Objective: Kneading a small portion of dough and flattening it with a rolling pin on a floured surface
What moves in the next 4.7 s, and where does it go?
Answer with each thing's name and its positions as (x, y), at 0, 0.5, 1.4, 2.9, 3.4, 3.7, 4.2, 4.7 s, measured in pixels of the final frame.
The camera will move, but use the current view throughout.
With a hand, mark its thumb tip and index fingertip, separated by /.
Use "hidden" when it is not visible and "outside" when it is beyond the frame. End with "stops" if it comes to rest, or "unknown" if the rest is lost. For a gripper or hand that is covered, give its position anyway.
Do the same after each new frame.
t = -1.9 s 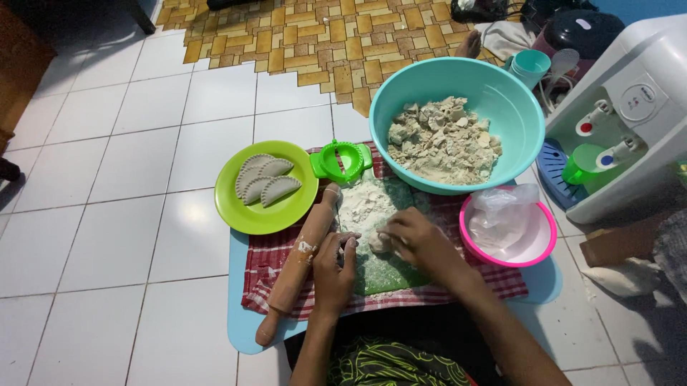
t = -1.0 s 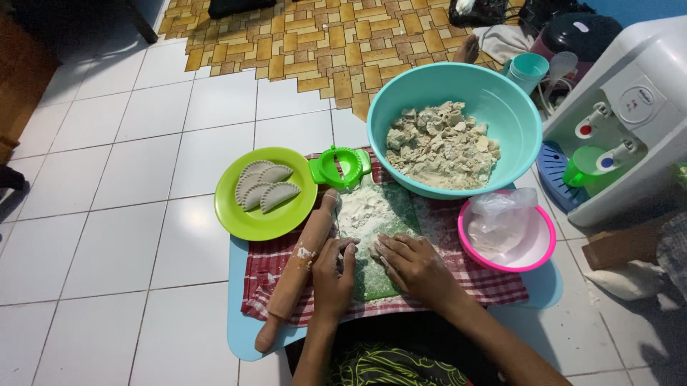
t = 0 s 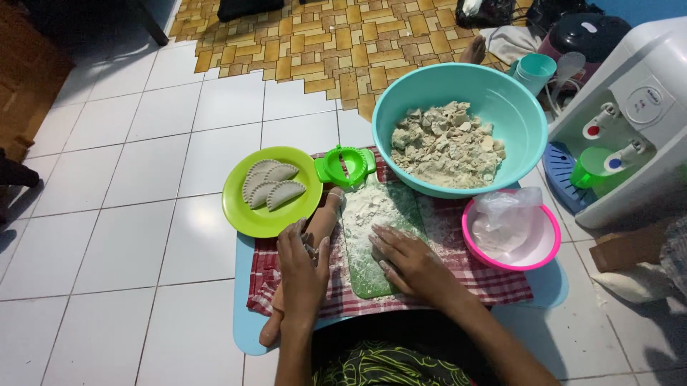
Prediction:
wooden rolling pin: (305, 263) (301, 263) (362, 252) (354, 253) (357, 241) (359, 247) (360, 248) (358, 239)
left hand: (327, 243)/(301, 222) (326, 260)/(295, 238) (370, 268)/(363, 235) (299, 242)/(294, 264) (290, 239)/(292, 259) (296, 239)/(296, 261) (292, 244)/(292, 263) (281, 235)/(289, 254)
right hand: (385, 267)/(372, 237) (378, 275)/(373, 238) (393, 268)/(392, 233) (390, 262)/(397, 238) (391, 244)/(399, 214) (394, 255)/(402, 224) (394, 261)/(405, 228) (390, 245)/(401, 218)

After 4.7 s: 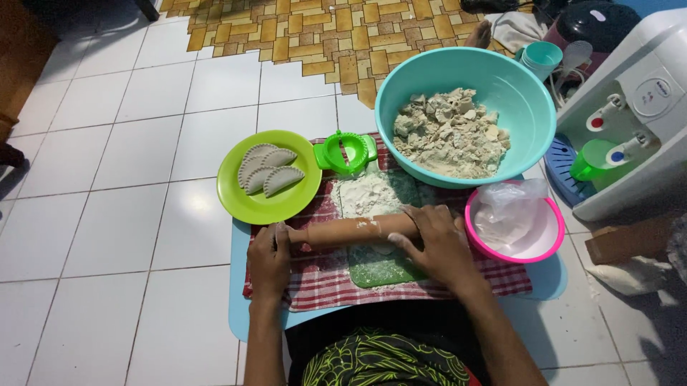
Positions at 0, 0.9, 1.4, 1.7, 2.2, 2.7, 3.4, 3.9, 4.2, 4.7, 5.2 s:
wooden rolling pin: (361, 231) (368, 249) (366, 255) (366, 255) (365, 257) (365, 257) (356, 250) (361, 235) (363, 223) (367, 254) (366, 244)
small piece of dough: (380, 246) (378, 231) (379, 233) (379, 233) (375, 236) (373, 235) (367, 233) (371, 253) (372, 249) (367, 235) (367, 230)
left hand: (282, 225)/(289, 244) (312, 242)/(306, 231) (309, 236)/(304, 244) (306, 236)/(302, 245) (296, 231)/(297, 247) (292, 229)/(299, 245) (284, 228)/(295, 241) (334, 243)/(316, 231) (338, 219)/(327, 221) (346, 265)/(338, 247) (357, 257)/(345, 233)
right hand: (393, 237)/(404, 209) (405, 274)/(419, 239) (394, 239)/(410, 205) (394, 231)/(418, 201) (397, 229)/(422, 206) (399, 231)/(424, 209) (403, 276)/(397, 238) (394, 247)/(399, 216) (379, 222)/(385, 201) (390, 271)/(393, 243) (384, 249)/(386, 226)

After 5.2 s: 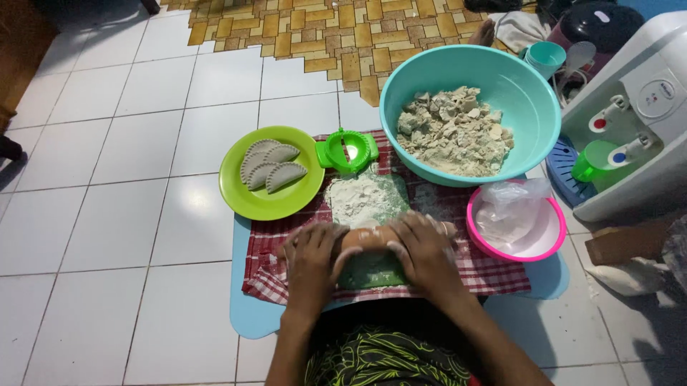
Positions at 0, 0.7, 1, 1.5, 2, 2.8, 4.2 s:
wooden rolling pin: (367, 239) (367, 222) (368, 222) (363, 210) (368, 223) (369, 250) (365, 234)
small piece of dough: (368, 225) (373, 246) (374, 246) (370, 239) (373, 248) (371, 230) (374, 254)
left hand: (358, 251)/(346, 228) (343, 222)/(334, 213) (358, 231)/(341, 213) (344, 215)/(336, 203) (347, 233)/(336, 216) (346, 260)/(328, 242) (326, 250)/(307, 236)
right hand: (385, 244)/(387, 221) (385, 230)/(395, 200) (387, 233)/(390, 204) (381, 209)/(383, 183) (387, 231)/(395, 207) (399, 265)/(411, 234) (408, 243)/(418, 206)

